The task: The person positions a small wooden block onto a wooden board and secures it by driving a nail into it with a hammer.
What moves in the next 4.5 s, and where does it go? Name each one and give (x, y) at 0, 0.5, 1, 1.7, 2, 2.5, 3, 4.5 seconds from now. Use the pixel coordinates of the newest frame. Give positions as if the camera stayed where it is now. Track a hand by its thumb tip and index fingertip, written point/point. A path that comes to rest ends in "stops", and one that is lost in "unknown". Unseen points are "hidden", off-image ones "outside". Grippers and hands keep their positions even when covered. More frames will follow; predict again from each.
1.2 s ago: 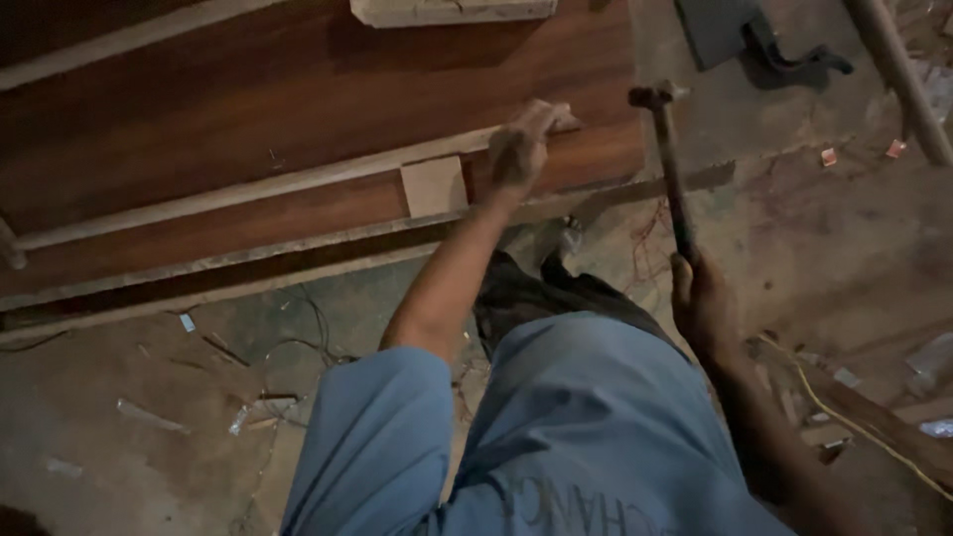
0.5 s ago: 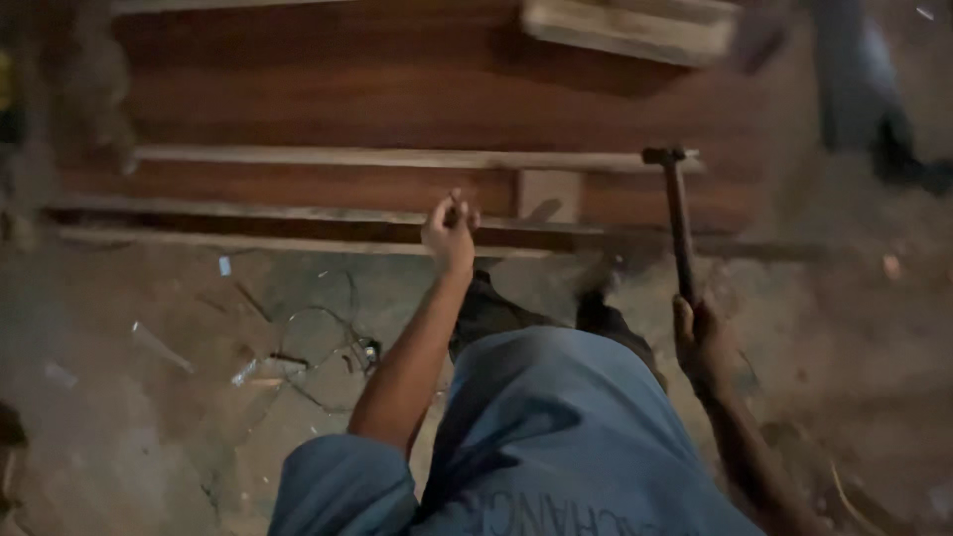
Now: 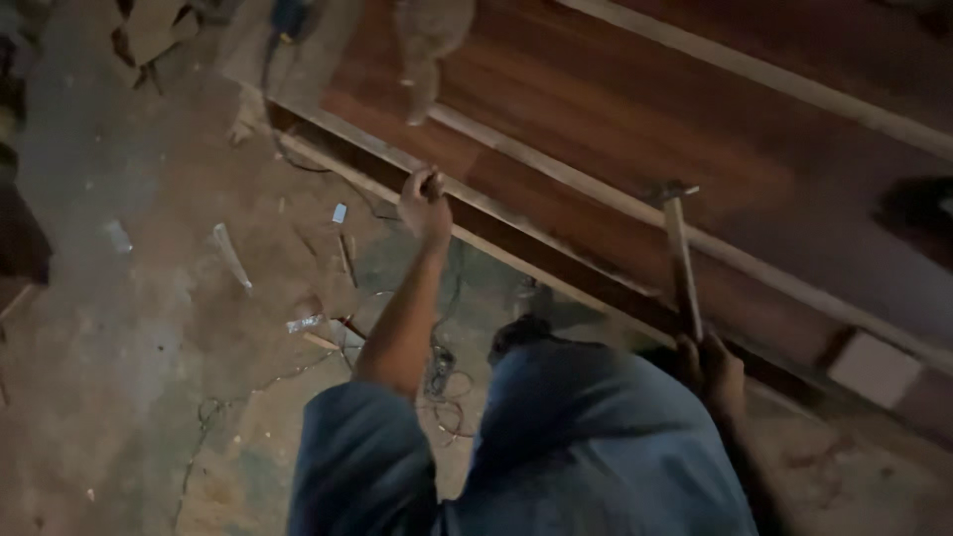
hammer with wooden handle: (682, 265) (573, 188) (532, 165) (494, 116) (493, 139) (498, 114) (481, 118) (544, 174)
left hand: (436, 169)/(436, 167) (442, 100)/(448, 94) (445, 110)/(454, 103) (446, 112)/(453, 102) (445, 115)/(453, 106) (441, 110)/(446, 103) (441, 113)/(448, 106) (427, 104)/(429, 95)
right hand: (686, 340)/(692, 344) (600, 261)/(606, 255) (563, 230)/(568, 230) (526, 187)/(540, 195) (524, 197)/(538, 194) (520, 179)/(534, 188) (509, 179)/(520, 182) (566, 238)/(577, 242)

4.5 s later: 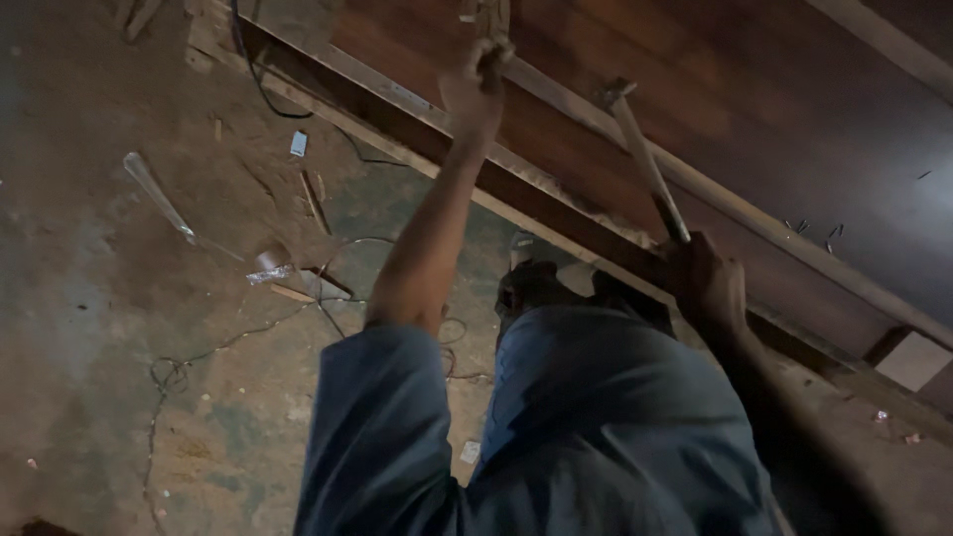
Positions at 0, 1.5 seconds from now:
hammer with wooden handle: (646, 162) (582, 116)
left hand: (496, 51)/(503, 40) (511, 64)/(515, 62)
right hand: (672, 246)/(680, 248) (629, 211)/(636, 193)

